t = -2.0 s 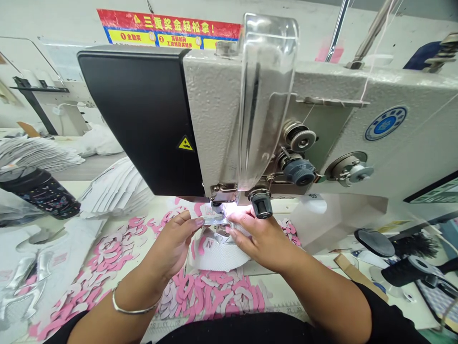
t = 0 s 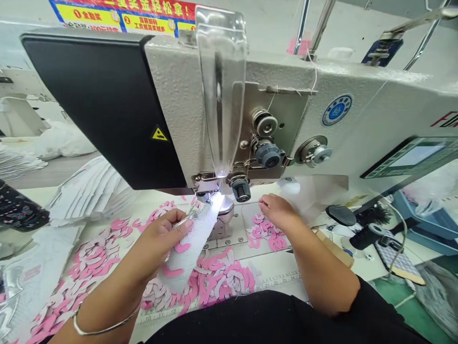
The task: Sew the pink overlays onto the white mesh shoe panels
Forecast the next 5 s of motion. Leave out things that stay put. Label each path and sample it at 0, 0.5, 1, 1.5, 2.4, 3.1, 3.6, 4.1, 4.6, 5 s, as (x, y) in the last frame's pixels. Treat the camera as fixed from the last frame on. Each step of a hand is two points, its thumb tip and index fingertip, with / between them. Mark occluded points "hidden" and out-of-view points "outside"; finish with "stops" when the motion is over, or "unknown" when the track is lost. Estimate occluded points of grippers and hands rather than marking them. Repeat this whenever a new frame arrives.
white mesh shoe panel with pink overlays: (192, 239) (205, 241) (214, 241) (212, 246) (205, 248) (198, 232) (200, 229) (203, 226) stops
curved pink overlay: hidden (258, 219) (236, 222) (217, 223) (213, 220) (214, 214) (213, 213) (213, 210) stops
left hand: (194, 221)/(186, 228) (206, 221)/(203, 221) (213, 230)/(212, 229) (214, 224)/(214, 224) (214, 218)/(204, 226) (213, 211)/(212, 212) stops
right hand: (260, 204)/(258, 207) (259, 214)/(260, 218) (242, 211)/(241, 215) (227, 214)/(227, 219) (228, 222)/(218, 217) (225, 223)/(213, 212) (226, 224)/(216, 213) (226, 221)/(216, 211) stops

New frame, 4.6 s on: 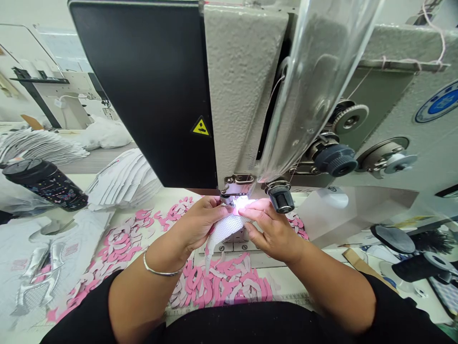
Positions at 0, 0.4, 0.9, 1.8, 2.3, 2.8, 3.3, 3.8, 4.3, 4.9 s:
white mesh shoe panel with pink overlays: (225, 226) (226, 227) (226, 226) (239, 216) (238, 217) (239, 215) stops
left hand: (236, 211)/(234, 213) (235, 213)/(234, 214) (232, 213)/(232, 214) (233, 228)/(240, 215) stops

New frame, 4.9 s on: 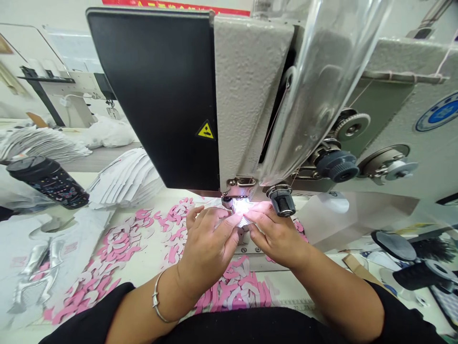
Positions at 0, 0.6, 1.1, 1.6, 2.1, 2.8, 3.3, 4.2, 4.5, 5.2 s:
left hand: (232, 226)/(241, 217) (230, 225)/(238, 219) (234, 224)/(237, 220) (237, 219)/(234, 221) (236, 217)/(237, 218) (236, 231)/(243, 221) (231, 230)/(238, 217) (227, 222)/(236, 216) (227, 221)/(234, 216) (224, 219)/(230, 214)
right hand: (251, 225)/(244, 221) (249, 229)/(241, 218) (259, 225)/(250, 217) (259, 225)/(250, 217) (258, 225)/(251, 218) (258, 226)/(244, 215) (256, 226)/(240, 217) (249, 238)/(238, 218) (246, 240)/(237, 217) (246, 236)/(237, 218)

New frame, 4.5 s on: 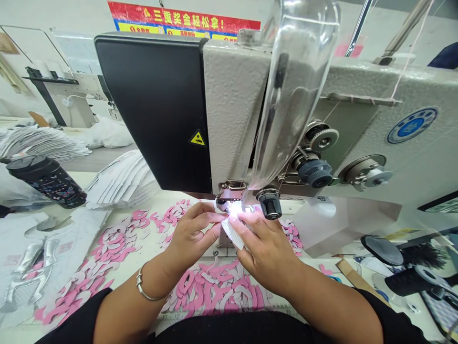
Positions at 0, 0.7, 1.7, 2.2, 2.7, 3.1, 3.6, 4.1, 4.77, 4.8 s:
white mesh shoe panel with pink overlays: (235, 227) (234, 225) (238, 214) (210, 198) stops
white mesh shoe panel with silver trim: (37, 263) (37, 263) (37, 263) (37, 263) (20, 250) (23, 246) (189, 245) (253, 272) (260, 235) (260, 235)
left hand: (221, 223)/(228, 218) (218, 221)/(225, 217) (198, 219)/(206, 214) (165, 234)/(175, 228) (81, 240)/(53, 244) (40, 246)/(33, 265) (172, 275)/(156, 259) (196, 249)/(192, 253) (221, 217)/(219, 222) (221, 217)/(219, 223)
right hand: (240, 242)/(231, 219) (240, 238)/(231, 220) (245, 228)/(233, 218) unknown

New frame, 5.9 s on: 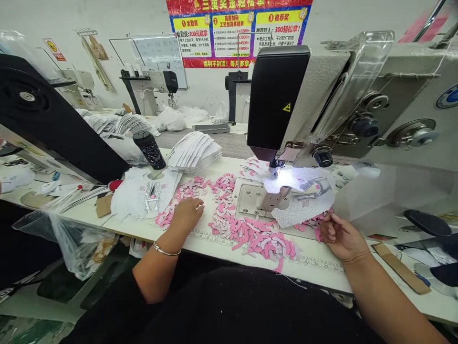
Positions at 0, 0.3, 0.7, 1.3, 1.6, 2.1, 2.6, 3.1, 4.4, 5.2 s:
white mesh shoe panel with silver trim: (301, 194) (301, 194) (301, 194) (301, 194) (301, 194) (301, 194) (301, 194) (301, 194) (274, 194) (273, 196)
curved pink overlay: hidden hidden hidden hidden (230, 211) (232, 210) (269, 222) (271, 210) (276, 181) (274, 188)
left hand: (201, 206)/(202, 205) (221, 212)/(218, 210) (224, 208)/(219, 210) (227, 213)/(225, 211) (231, 214)/(229, 212) (229, 209)/(228, 214) (258, 219)/(256, 222) (271, 209)/(265, 214) (274, 179)/(266, 182) (273, 184)/(267, 185)
right hand: (331, 215)/(327, 220) (328, 214)/(324, 218) (324, 214)/(320, 218) (320, 214)/(318, 218) (318, 216)/(316, 219) (313, 217)/(313, 222) (276, 228)/(280, 236) (274, 210)/(281, 218) (281, 190)/(279, 185) (285, 196)/(275, 192)

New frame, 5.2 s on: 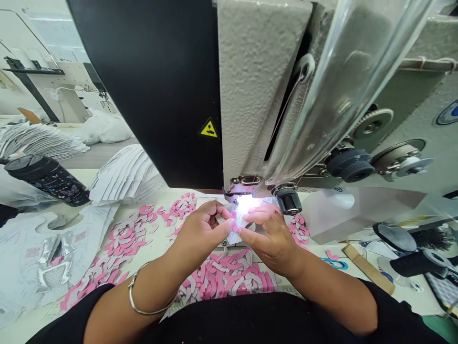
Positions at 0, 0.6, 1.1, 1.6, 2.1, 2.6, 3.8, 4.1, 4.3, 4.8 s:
curved pink overlay: (236, 226) (238, 223) (238, 223) (241, 214) stops
left hand: (234, 221)/(227, 222) (236, 219)/(232, 211) (236, 214)/(230, 208) (241, 205)/(236, 212) (241, 206)/(238, 211) (242, 205)/(238, 209) (238, 208)/(236, 208) stops
right hand: (252, 232)/(238, 233) (253, 232)/(238, 233) (254, 232)/(239, 233) (251, 221)/(241, 222) (252, 222)/(241, 222) (253, 223)/(240, 223) (252, 223)/(240, 221) stops

